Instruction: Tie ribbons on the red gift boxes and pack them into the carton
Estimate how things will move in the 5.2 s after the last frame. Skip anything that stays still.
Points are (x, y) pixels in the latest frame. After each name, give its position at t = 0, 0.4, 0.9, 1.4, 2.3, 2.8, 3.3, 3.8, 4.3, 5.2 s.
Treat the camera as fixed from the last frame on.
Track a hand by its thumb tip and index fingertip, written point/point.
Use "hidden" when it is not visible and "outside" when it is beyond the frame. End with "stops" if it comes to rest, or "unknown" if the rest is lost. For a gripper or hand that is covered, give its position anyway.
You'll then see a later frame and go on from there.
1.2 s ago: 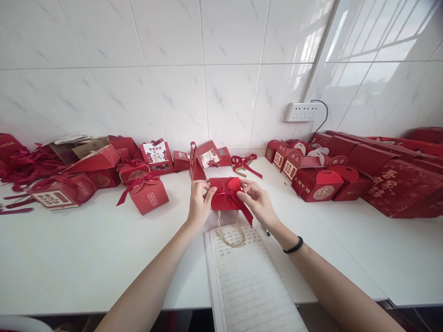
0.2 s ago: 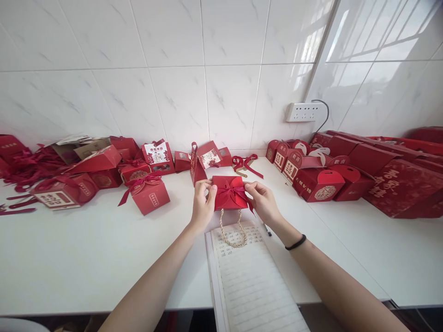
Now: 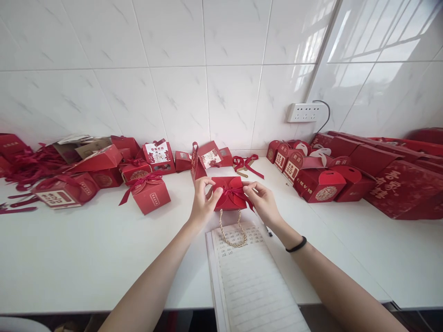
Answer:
left hand: (219, 187)/(215, 187) (225, 195)/(222, 193) (221, 190)/(224, 194) (223, 191)/(222, 194) (230, 201)/(229, 199) (229, 197)/(228, 198) (230, 198)/(229, 200) (232, 199)/(230, 201) (232, 200)/(230, 193) (218, 187)/(216, 197)
right hand: (244, 186)/(246, 195) (243, 185)/(245, 195) (221, 212)/(219, 207) (227, 209)/(223, 213) (225, 213)/(226, 223) (223, 219)/(221, 227) (243, 200)/(255, 208) (248, 219)/(264, 218) (237, 192)/(241, 198) (243, 187)/(246, 197)

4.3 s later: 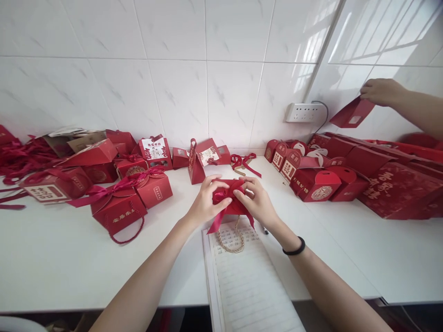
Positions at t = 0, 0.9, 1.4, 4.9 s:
left hand: (229, 198)/(227, 191) (216, 184)/(214, 195) (222, 190)/(218, 199) unknown
right hand: (235, 190)/(239, 196) (241, 185)/(244, 195) (232, 191)/(241, 185) unknown

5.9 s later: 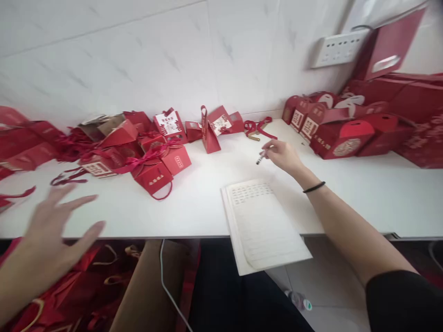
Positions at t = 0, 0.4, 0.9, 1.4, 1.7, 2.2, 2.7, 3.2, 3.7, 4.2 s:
clear pen with black grip: (265, 154) (285, 146) (271, 170) (263, 173) (263, 177) (260, 178) (258, 179) (258, 179) (258, 180) (275, 162)
right hand: (267, 152)/(262, 151) (270, 130)/(268, 141) (244, 171)/(254, 178) (244, 177)/(256, 184) (244, 183)/(253, 190) (244, 183)/(253, 191) (243, 184)/(252, 191) (245, 184)/(252, 191) (245, 183)/(254, 191) (255, 159)/(262, 164)

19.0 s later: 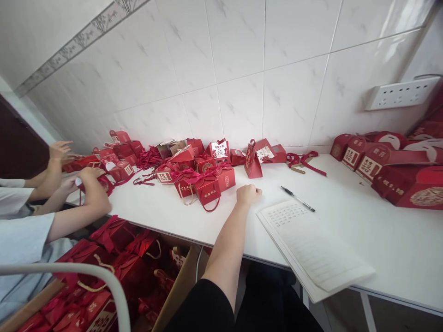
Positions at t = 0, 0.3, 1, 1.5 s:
clear pen with black grip: (298, 199) (298, 199) (287, 189) (298, 183)
tapered red floral gift box with ribbon loop: (253, 162) (253, 162) (253, 159) (258, 151)
left hand: (256, 190)/(254, 194) (256, 189)/(254, 192) (254, 168)/(245, 162) (250, 144)/(250, 146)

